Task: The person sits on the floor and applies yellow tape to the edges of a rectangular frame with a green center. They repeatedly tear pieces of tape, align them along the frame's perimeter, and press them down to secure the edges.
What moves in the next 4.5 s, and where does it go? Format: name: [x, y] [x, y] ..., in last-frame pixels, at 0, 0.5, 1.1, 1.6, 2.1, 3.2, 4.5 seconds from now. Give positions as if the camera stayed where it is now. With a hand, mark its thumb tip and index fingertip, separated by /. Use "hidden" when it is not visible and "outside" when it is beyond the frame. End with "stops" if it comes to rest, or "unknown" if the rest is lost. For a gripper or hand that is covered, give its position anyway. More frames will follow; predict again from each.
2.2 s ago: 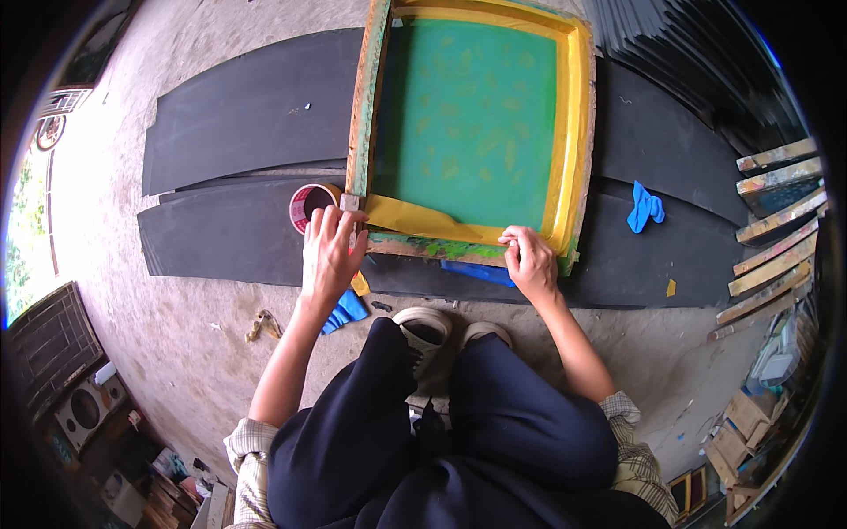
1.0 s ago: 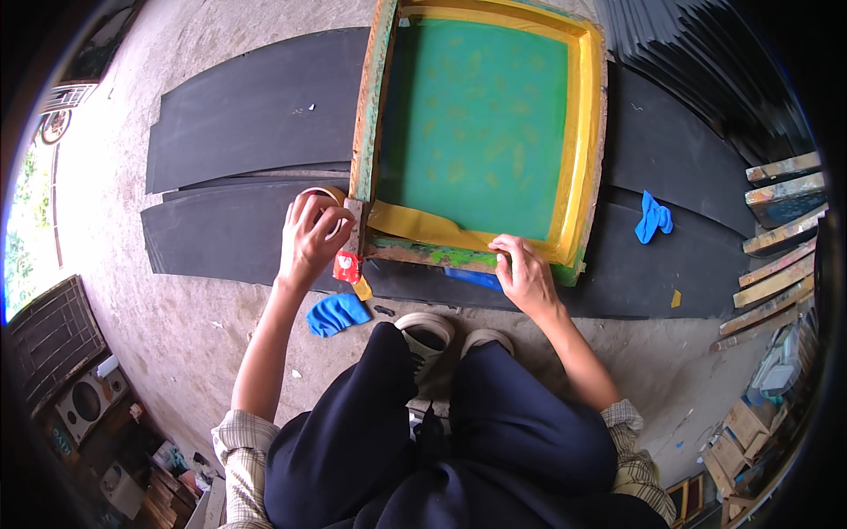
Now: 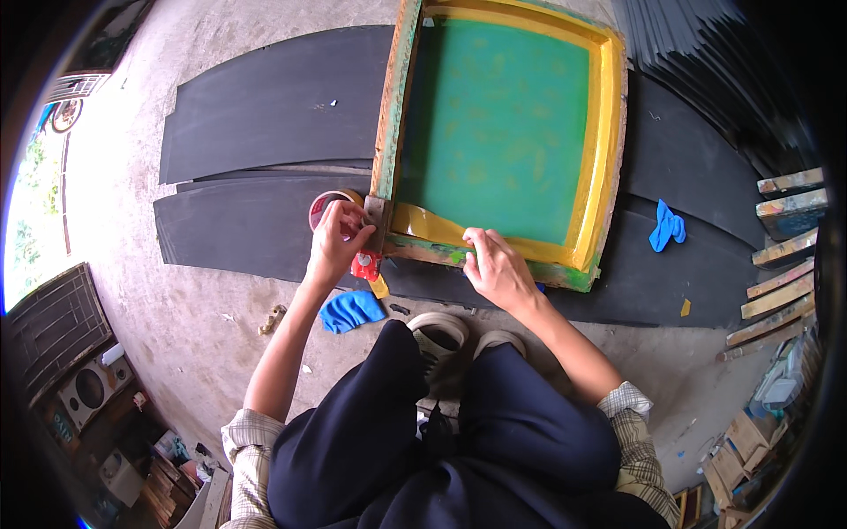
strip of yellow tape: [466, 239] [462, 240] [467, 241] [477, 241] [473, 241] [501, 243] [460, 240]
left hand: [371, 229]/[360, 213] [375, 233]/[361, 214] [379, 237]/[362, 217] [378, 236]/[362, 217] [379, 235]/[362, 216] [379, 232]/[360, 218] [376, 236]/[363, 232]
right hand: [474, 254]/[471, 237] [468, 246]/[469, 229] [412, 246]/[409, 227] [440, 244]/[439, 227] [409, 237]/[405, 217] [434, 225]/[433, 202] [462, 237]/[482, 199]

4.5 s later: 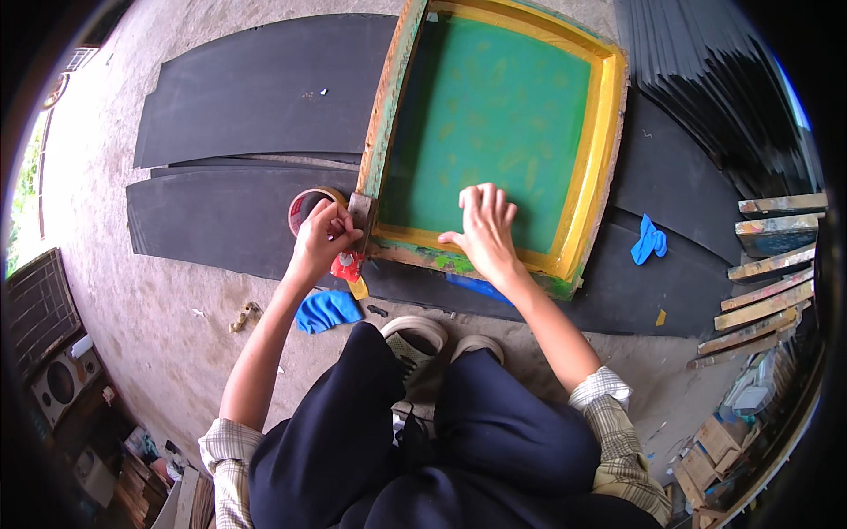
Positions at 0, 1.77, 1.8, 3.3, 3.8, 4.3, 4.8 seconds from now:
strip of yellow tape: [443, 242] [444, 242] [440, 242] [485, 251] [486, 252] [465, 248] [471, 247]
left hand: [358, 234]/[344, 230] [382, 245]/[389, 231] [379, 245]/[386, 231] [376, 231]/[374, 228] [382, 217]/[381, 211] [348, 221]/[352, 211] [368, 227]/[368, 218]
right hand: [444, 239]/[468, 202] [449, 259]/[458, 246] [445, 259]/[454, 246] [418, 248]/[427, 236] [413, 248]/[425, 233] [376, 242]/[388, 219] [400, 201]/[415, 192]

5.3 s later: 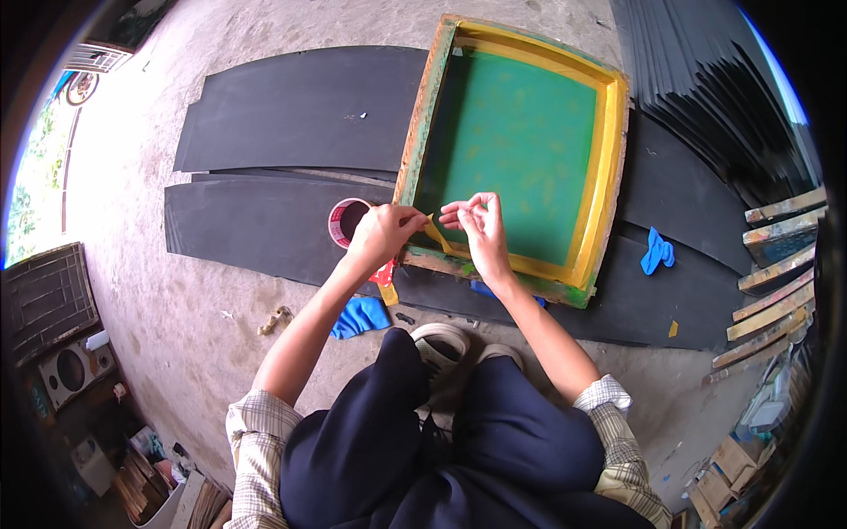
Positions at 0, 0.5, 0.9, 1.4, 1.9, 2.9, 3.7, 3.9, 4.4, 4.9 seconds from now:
strip of yellow tape: [466, 251] [475, 254] [487, 258] [495, 260] [501, 260] [475, 254] [479, 257] [481, 257] [496, 256] [487, 252]
left hand: [426, 219]/[422, 220] [424, 222]/[412, 202] [382, 223]/[375, 219] [411, 226]/[405, 226] [434, 218]/[424, 226] [423, 225]/[414, 226] [422, 231]/[415, 231] [432, 236]/[425, 235] [437, 232]/[434, 230] [408, 215]/[401, 208]
right hand: [461, 208]/[470, 205] [480, 239]/[483, 233] [418, 252]/[427, 232] [431, 221]/[445, 212] [457, 228]/[463, 218] [464, 202]/[475, 193] [490, 248]/[491, 243] [490, 247]/[492, 242] [520, 242]/[519, 235] [532, 239]/[531, 233]

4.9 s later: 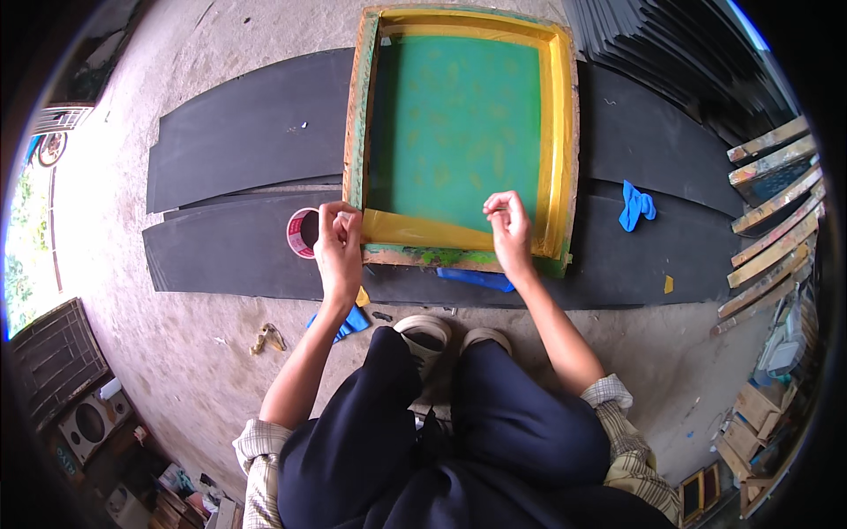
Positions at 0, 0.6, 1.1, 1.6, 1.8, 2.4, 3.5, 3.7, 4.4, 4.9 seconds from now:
left hand: [358, 214]/[350, 208] [365, 220]/[350, 208] [361, 226]/[350, 218] [365, 226]/[355, 220] [366, 226]/[358, 220] [372, 224]/[369, 209] [401, 201]/[403, 187] [419, 204]/[423, 194] [395, 207]/[376, 208] [385, 212]/[367, 214]
right hand: [495, 214]/[492, 208] [510, 243]/[507, 236] [526, 251]/[518, 239] [491, 244]/[484, 232] [520, 247]/[517, 234] [512, 244]/[512, 235] [445, 231]/[451, 210] [446, 232]/[450, 208] [446, 231]/[445, 205] [506, 229]/[504, 216]

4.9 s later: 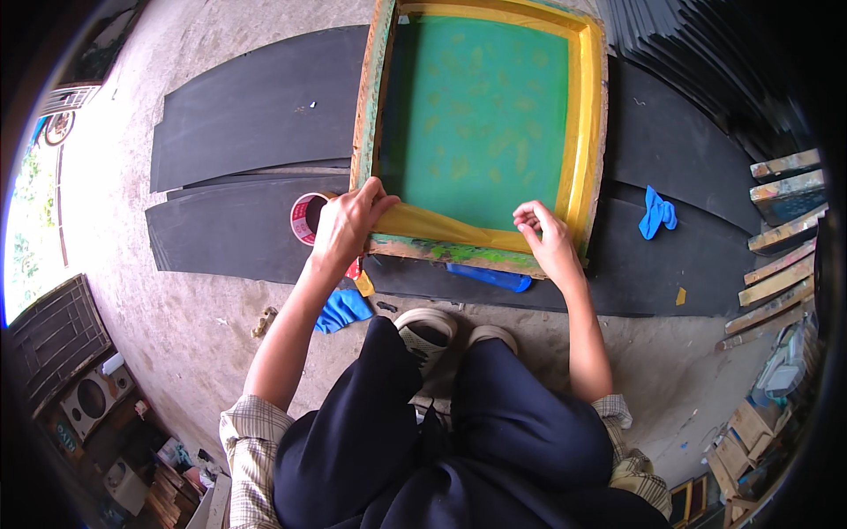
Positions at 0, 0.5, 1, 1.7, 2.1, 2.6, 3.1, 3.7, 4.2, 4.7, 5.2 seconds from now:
left hand: [393, 201]/[374, 203] [393, 196]/[373, 196] [387, 204]/[370, 205] [374, 206]/[368, 203] [377, 207]/[369, 205] [394, 201]/[384, 198] [375, 199]/[363, 197] [355, 205]/[347, 208] [364, 235]/[356, 230] [378, 234]/[370, 237] [369, 221]/[363, 229]
right hand: [520, 226]/[519, 212] [497, 243]/[496, 233] [505, 242]/[504, 232] [505, 246]/[506, 234] [486, 242]/[484, 232] [506, 230]/[500, 220] [502, 234]/[497, 228] [486, 248]/[481, 237] [490, 250]/[486, 238] [468, 249]/[465, 238] [475, 252]/[470, 238]

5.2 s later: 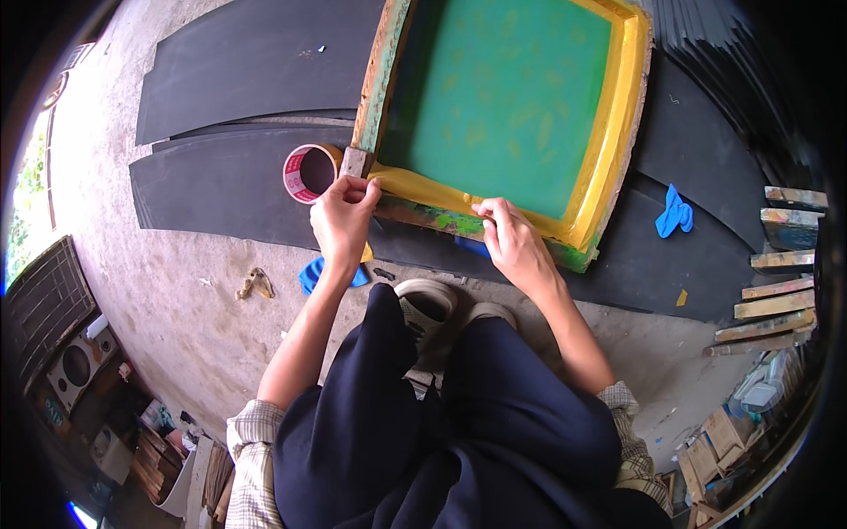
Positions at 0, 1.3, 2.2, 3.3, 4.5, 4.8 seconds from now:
strip of yellow tape: [457, 201] [452, 201] [452, 201] [490, 213] [459, 202] [450, 204]
left hand: [375, 180]/[366, 188] [371, 189]/[360, 200] [361, 186]/[354, 201] [363, 186]/[356, 200] [372, 195]/[380, 185] [357, 192]/[367, 179]
right hand: [488, 225]/[486, 210] [493, 208]/[506, 193] [475, 201]/[497, 168] [404, 172]/[408, 135] [498, 231]/[511, 213] [476, 241]/[488, 216]

